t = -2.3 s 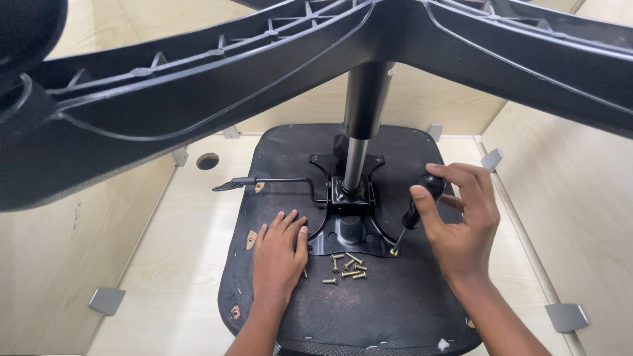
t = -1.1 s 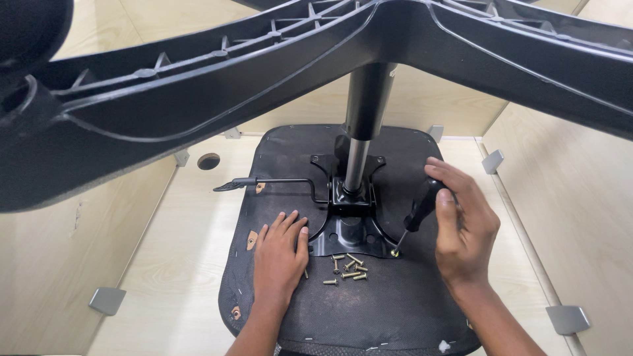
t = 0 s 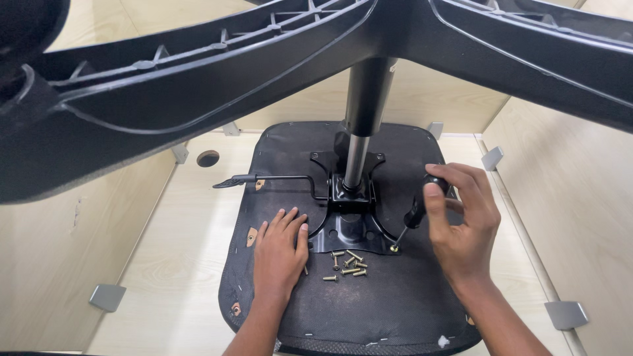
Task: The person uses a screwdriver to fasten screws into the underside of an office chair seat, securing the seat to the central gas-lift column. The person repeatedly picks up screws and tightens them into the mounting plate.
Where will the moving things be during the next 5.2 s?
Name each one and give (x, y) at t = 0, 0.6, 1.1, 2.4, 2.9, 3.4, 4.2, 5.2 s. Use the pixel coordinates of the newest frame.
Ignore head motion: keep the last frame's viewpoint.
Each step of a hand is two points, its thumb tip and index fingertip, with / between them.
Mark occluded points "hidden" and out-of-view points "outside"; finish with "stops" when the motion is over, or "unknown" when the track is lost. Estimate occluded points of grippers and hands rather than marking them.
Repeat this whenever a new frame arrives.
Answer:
black-handled screwdriver: (419, 208) (419, 207) (421, 208) (426, 205) (433, 204) (423, 203) (420, 204) (418, 208)
left hand: (303, 226)/(303, 217) (302, 226)/(302, 216) (302, 226)/(302, 216) (302, 226)/(302, 216) (302, 226)/(302, 217) (320, 235)/(317, 215) (392, 269)/(394, 252) (396, 275)/(393, 252)
right hand: (427, 185)/(427, 169) (423, 182)/(427, 167) (423, 182)/(432, 168) (421, 182)/(440, 161) (432, 178)/(453, 160) (442, 177)/(440, 160) (438, 179)/(434, 163) (436, 179)/(430, 160)

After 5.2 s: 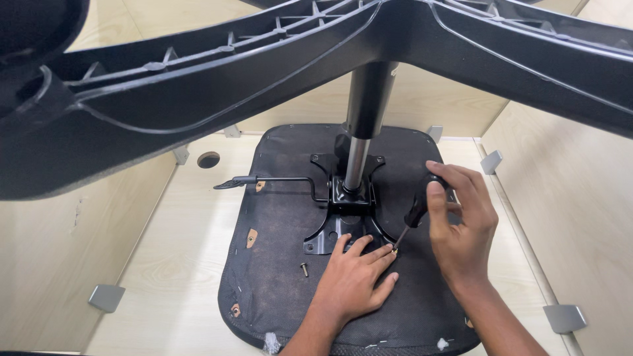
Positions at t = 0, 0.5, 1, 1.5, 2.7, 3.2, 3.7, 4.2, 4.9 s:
left hand: (395, 276)/(392, 253) (393, 274)/(392, 252) (392, 275)/(391, 252) (393, 275)/(392, 252) (391, 274)/(390, 253) (391, 274)/(390, 252) (392, 275)/(391, 255) (393, 275)/(392, 255) (383, 264)/(376, 235)
right hand: (436, 181)/(430, 162) (439, 182)/(432, 163) (418, 182)/(428, 165) (442, 185)/(435, 170) (417, 187)/(423, 171) (425, 187)/(424, 164) (405, 188)/(422, 170) (431, 181)/(426, 160) (442, 180)/(436, 164)

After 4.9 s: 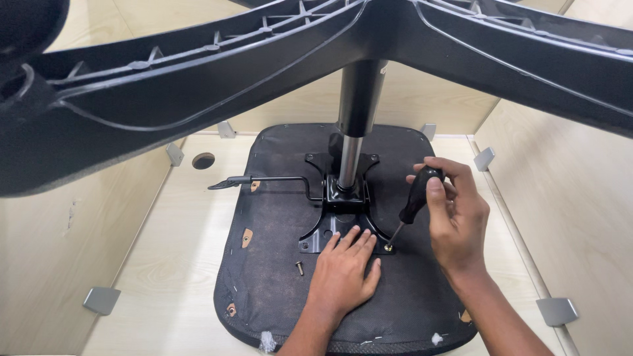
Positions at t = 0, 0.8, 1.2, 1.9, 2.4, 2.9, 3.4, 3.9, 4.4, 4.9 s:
black-handled screwdriver: (413, 204) (412, 202) (412, 202) (416, 205) (410, 203) (421, 202) (425, 213) (408, 214) stops
brass screw: hidden hidden hidden hidden hidden hidden (335, 252) (333, 253) (319, 256) (311, 258)
left hand: (379, 262)/(372, 233) (385, 264)/(357, 224) stops
right hand: (434, 177)/(427, 162) (409, 181)/(422, 158) (423, 183)/(429, 151) (420, 183)/(429, 163) (410, 183)/(415, 159) (431, 175)/(438, 154) (443, 174)/(440, 160) (419, 183)/(425, 167) (425, 182)/(429, 169) (428, 181)/(431, 170)

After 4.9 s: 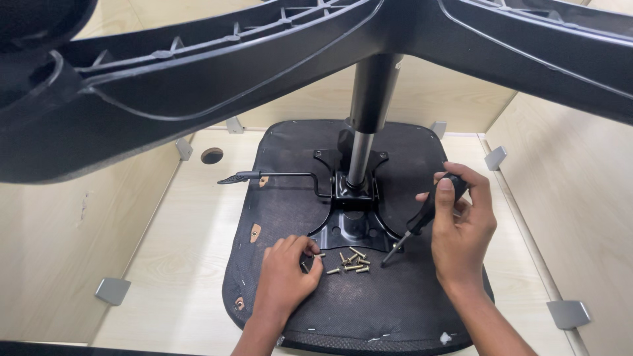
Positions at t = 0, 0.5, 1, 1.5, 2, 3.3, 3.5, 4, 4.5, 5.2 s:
black-handled screwdriver: (422, 216) (423, 216) (421, 218) (421, 219) (419, 219) (408, 208) (405, 208) (405, 211) (419, 232) (412, 260)
brass screw: (352, 258) (352, 258) (352, 258) (348, 249) (308, 237) (315, 240) (317, 241) (320, 241) (321, 241) (316, 241)
left hand: (317, 259)/(313, 254) (329, 265)/(329, 250) (351, 268)/(344, 258) (348, 253)/(340, 248) (312, 238)/(305, 238) (312, 248)/(317, 233) (317, 249)/(319, 231) (317, 248)/(321, 236) (319, 246)/(320, 234) (312, 241)/(316, 236)
right hand: (442, 180)/(444, 169) (444, 181)/(445, 169) (441, 183)/(443, 170) (441, 182)/(442, 170) (437, 183)/(438, 170) (424, 171)/(427, 158) (418, 171)/(423, 156) (421, 167)/(418, 154) (400, 170)/(404, 156) (379, 220)/(382, 194)

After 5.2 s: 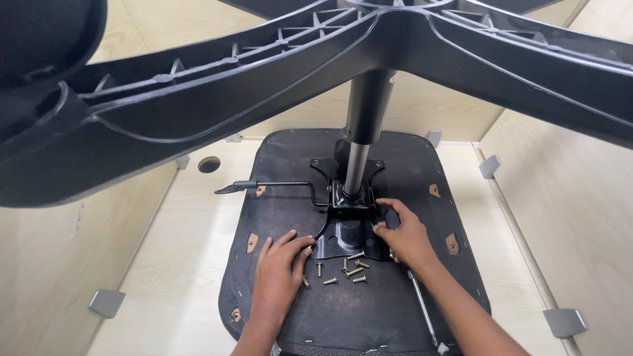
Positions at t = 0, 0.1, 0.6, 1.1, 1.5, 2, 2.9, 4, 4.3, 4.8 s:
right hand: (375, 227)/(378, 201) (378, 230)/(381, 208) (378, 234)/(382, 227) stops

